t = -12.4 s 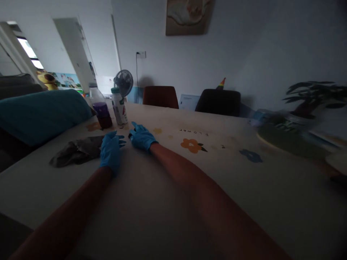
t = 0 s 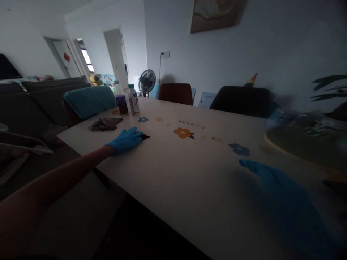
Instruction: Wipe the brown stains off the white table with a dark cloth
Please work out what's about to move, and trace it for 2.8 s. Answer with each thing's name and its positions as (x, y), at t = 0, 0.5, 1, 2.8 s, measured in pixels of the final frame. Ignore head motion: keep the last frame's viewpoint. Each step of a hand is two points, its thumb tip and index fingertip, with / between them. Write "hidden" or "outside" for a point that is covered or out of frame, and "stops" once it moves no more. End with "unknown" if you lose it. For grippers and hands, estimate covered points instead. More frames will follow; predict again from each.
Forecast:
black cleaning cloth: (143, 137) (144, 124) (194, 146) (214, 202)
left hand: (140, 138)/(142, 134) (144, 122)/(140, 123) (193, 150)/(192, 148) (205, 195)/(225, 209)

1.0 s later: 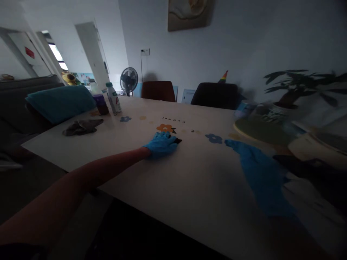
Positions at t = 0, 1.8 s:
black cleaning cloth: (176, 140) (194, 188)
left hand: (175, 143)/(174, 142) (186, 182)/(204, 192)
right hand: (240, 148)/(229, 142) (259, 147)/(246, 145)

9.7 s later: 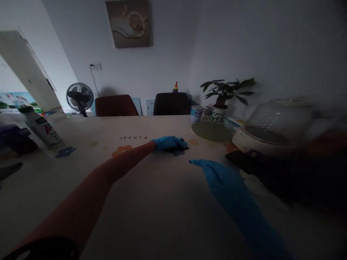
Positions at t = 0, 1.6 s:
black cleaning cloth: (180, 148) (192, 146)
left hand: (177, 148)/(186, 148) (189, 145)/(195, 146)
right hand: (203, 164)/(190, 161) (213, 158)/(202, 156)

